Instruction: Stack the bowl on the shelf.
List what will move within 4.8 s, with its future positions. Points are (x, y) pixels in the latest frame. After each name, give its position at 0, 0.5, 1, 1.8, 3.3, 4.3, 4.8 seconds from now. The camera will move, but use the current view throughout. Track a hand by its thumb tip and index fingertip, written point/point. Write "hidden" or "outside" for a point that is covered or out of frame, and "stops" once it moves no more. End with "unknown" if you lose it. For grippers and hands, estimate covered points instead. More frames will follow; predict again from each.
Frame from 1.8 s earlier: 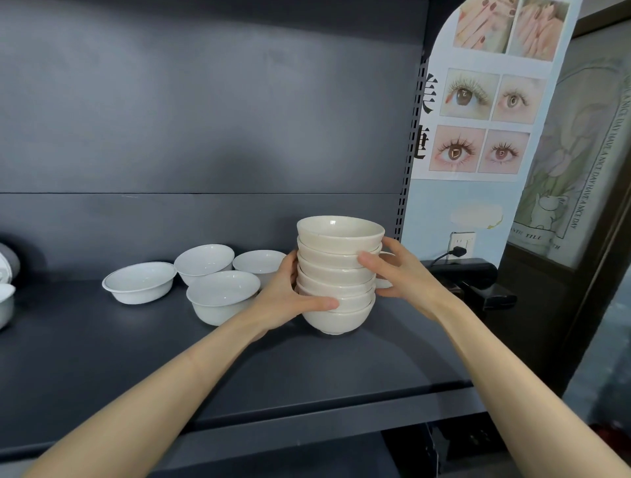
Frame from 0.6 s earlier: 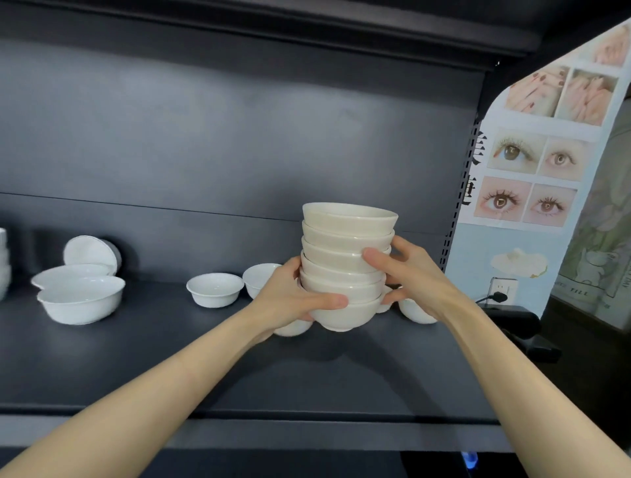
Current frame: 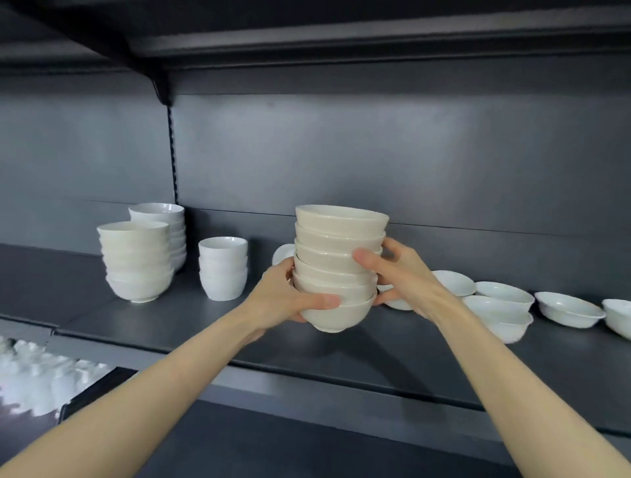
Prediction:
stack of cream bowls: (338, 268) (245, 272) (235, 278) (238, 277) (225, 276) hidden hidden
white bowl: (396, 300) (396, 300) (396, 300) (396, 300) (310, 285) (485, 285) (507, 296)
left hand: (339, 302)/(323, 264) (234, 298)/(231, 268) (213, 303)/(220, 272) (216, 300)/(211, 274) (314, 314)/(303, 291) (482, 306)/(465, 281) (504, 318)/(487, 295)
right hand: (354, 253)/(355, 238) (247, 259)/(259, 247) (231, 270)/(247, 256) (226, 268)/(248, 256) (329, 296)/(331, 287) (507, 293)/(515, 279) (524, 308)/(524, 291)

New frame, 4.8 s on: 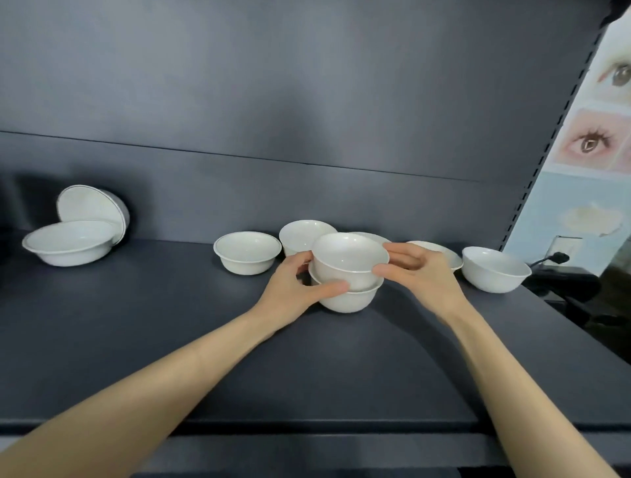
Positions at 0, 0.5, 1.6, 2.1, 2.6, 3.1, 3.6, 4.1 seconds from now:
white bowl: (349, 259) (349, 265) (348, 266) (348, 257) (322, 198) (314, 209) (312, 216) (312, 219)
white bowl: (347, 298) (347, 298) (342, 299) (343, 291) (318, 231) (312, 239) (309, 245) (309, 248)
white bowl: (305, 238) (305, 238) (305, 238) (305, 238) (305, 238) (305, 238) (305, 238) (310, 261)
left hand: (347, 286)/(335, 255) (339, 299)/(331, 259) (338, 305)/(329, 274) (335, 299)/(326, 270) (319, 236)/(302, 215) (312, 241)/(302, 223) (310, 255)/(295, 231) (305, 257)/(293, 238)
right hand: (373, 270)/(379, 247) (371, 283)/(374, 260) (370, 285)/(373, 261) (371, 279)/(372, 257) (343, 217)/(346, 199) (331, 227)/(335, 210) (328, 233)/(333, 216) (327, 236)/(333, 221)

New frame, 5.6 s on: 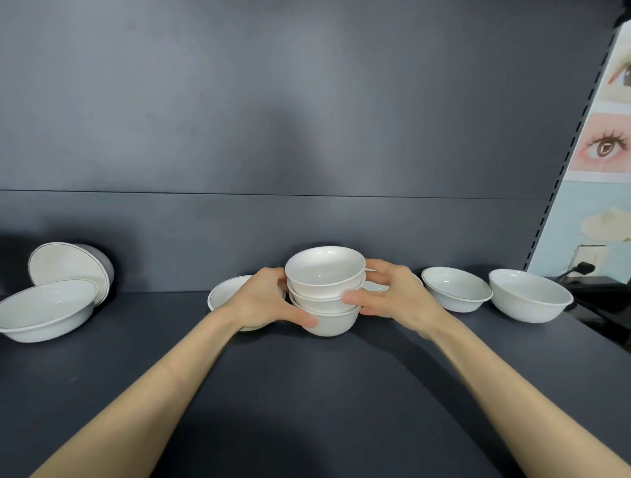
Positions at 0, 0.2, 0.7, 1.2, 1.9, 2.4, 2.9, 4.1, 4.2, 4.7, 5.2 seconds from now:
white bowl: (325, 270) (330, 256) (384, 226) (398, 238) (395, 249) (395, 249) (428, 270) (441, 276) stops
white bowl: (324, 304) (328, 289) (379, 257) (394, 265) (391, 276) (392, 277) (421, 303) (436, 305) stops
white bowl: (326, 323) (329, 310) (384, 279) (406, 282) (402, 289) (399, 291) (429, 321) (434, 323) stops
white bowl: (375, 288) (375, 288) (375, 288) (375, 288) (375, 288) (404, 305) (433, 340) stops
white bowl: (529, 296) (529, 296) (529, 296) (529, 296) (529, 296) (529, 296) (529, 296) (530, 295) (532, 295) (559, 234) (449, 245)
left hand: (310, 327)/(308, 291) (312, 311)/(308, 278) (366, 280)/(354, 250) (386, 285)/(373, 260) (381, 295)/(373, 267) (396, 303)/(369, 264) (428, 336)/(395, 284) (536, 322)/(497, 298) (543, 321)/(503, 300) (576, 260)/(543, 230) (454, 262)/(420, 230)
right hand: (343, 295)/(345, 260) (348, 282)/(349, 251) (404, 249)/(402, 228) (417, 257)/(414, 242) (414, 269)/(414, 251) (415, 270)/(414, 251) (448, 295)/(451, 268) (570, 310)/(545, 285) (565, 311)/(553, 289) (597, 250)/(583, 215) (480, 260)/(487, 232)

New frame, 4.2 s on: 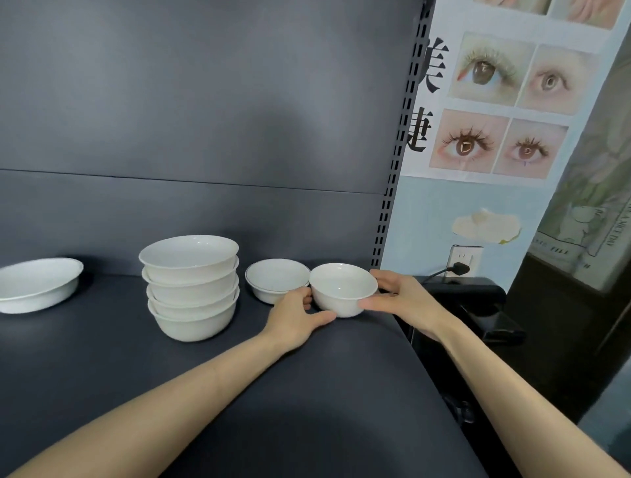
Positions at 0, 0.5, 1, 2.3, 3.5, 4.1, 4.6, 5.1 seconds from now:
white bowl: (189, 257) (189, 257) (189, 257) (172, 257) (160, 244) stops
white bowl: (191, 290) (191, 290) (191, 290) (170, 276) (156, 262) stops
white bowl: (192, 309) (192, 309) (192, 309) (172, 292) (154, 276) stops
white bowl: (193, 326) (193, 326) (193, 326) (170, 314) (149, 295) stops
white bowl: (342, 289) (316, 223) (189, 228) (177, 230) (163, 220) stops
small dark-rimmed white bowl: (276, 280) (276, 280) (276, 280) (276, 280) (276, 280) (278, 280) (205, 245) outside
left hand: (339, 315)/(321, 293) (306, 249)/(284, 217) (171, 245)/(158, 211) (165, 305)/(173, 256) (227, 321)/(225, 295) (278, 305)/(259, 279) (191, 283)/(174, 232) outside
right hand: (359, 306)/(358, 284) (340, 240)/(348, 205) (213, 245)/(220, 216) (175, 260)/(201, 227) (283, 278)/(300, 257) (298, 292)/(302, 270) (218, 261)/(244, 220) outside/(11, 248)

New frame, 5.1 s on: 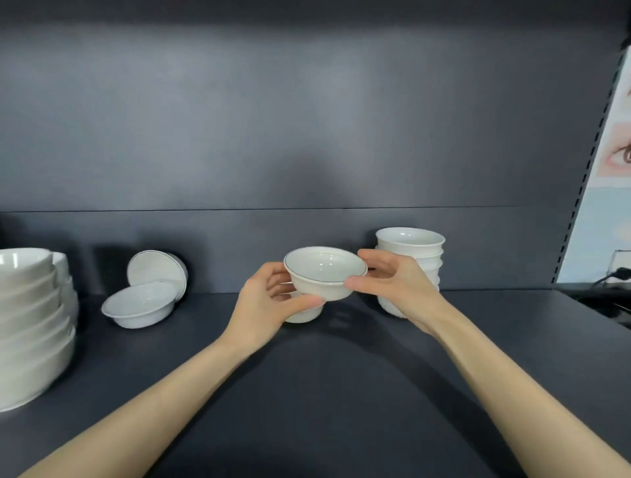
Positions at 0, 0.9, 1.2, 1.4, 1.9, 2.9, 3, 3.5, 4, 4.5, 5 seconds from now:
small dark-rimmed white bowl: (324, 272) (277, 283) (281, 284) (281, 285) (278, 291) (214, 311) (213, 311) (225, 318) stops
small dark-rimmed white bowl: (305, 313) (305, 313) (297, 314) (296, 315) (285, 320) (215, 343) stops
small dark-rimmed white bowl: (140, 305) (140, 305) (140, 305) (140, 305) (140, 305) (140, 305) (140, 305) (140, 305) (149, 306) (165, 280) (192, 251)
small dark-rimmed white bowl: (158, 270) (158, 270) (158, 270) (158, 270) (158, 270) (158, 270) (158, 270) (158, 270) (160, 270) (198, 261) (225, 271)
left hand: (318, 305)/(300, 271) (290, 316)/(284, 280) (287, 318)/(283, 282) (286, 318)/(282, 282) (271, 323)/(269, 294) (182, 349)/(178, 320) (175, 345)/(170, 317) (149, 319)/(136, 298) (137, 315)/(137, 319) (146, 291)/(143, 299) (164, 265)/(167, 269)
right hand: (349, 284)/(354, 267) (303, 295)/(303, 283) (303, 297)/(304, 283) (303, 298)/(304, 282) (293, 304)/(297, 284) (230, 317)/(228, 301) (231, 305)/(231, 297) (182, 269)/(193, 258) (179, 268)/(187, 272) (211, 249)/(215, 256) (245, 257)/(247, 262)

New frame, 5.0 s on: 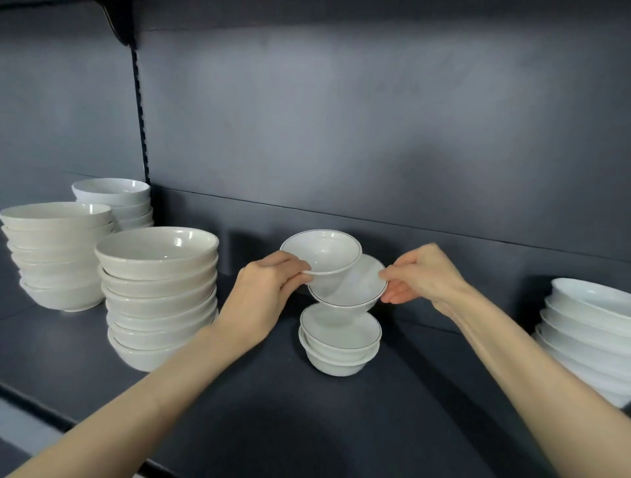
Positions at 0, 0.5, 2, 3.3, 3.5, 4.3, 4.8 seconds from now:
small dark-rimmed white bowl: (340, 331) (340, 331) (339, 350) (360, 346) (365, 345) (358, 325) (358, 325)
small dark-rimmed white bowl: (337, 364) (337, 364) (337, 367) (355, 362) (361, 361) (355, 351) (355, 351)
small dark-rimmed white bowl: (321, 256) (326, 285) (343, 307) (362, 304) (369, 305) (364, 359) hidden
small dark-rimmed white bowl: (352, 286) (346, 320) (340, 338) (359, 334) (366, 334) (358, 388) hidden
left hand: (312, 272)/(309, 275) (313, 295)/(311, 299) (335, 343)/(327, 295) (352, 328)/(344, 290) (359, 331)/(350, 291) (247, 412)/(252, 324) outside
right hand: (382, 278)/(383, 283) (375, 311)/(377, 318) (365, 331)/(370, 299) (386, 324)/(385, 302) (391, 325)/(392, 302) (390, 410)/(394, 341) outside

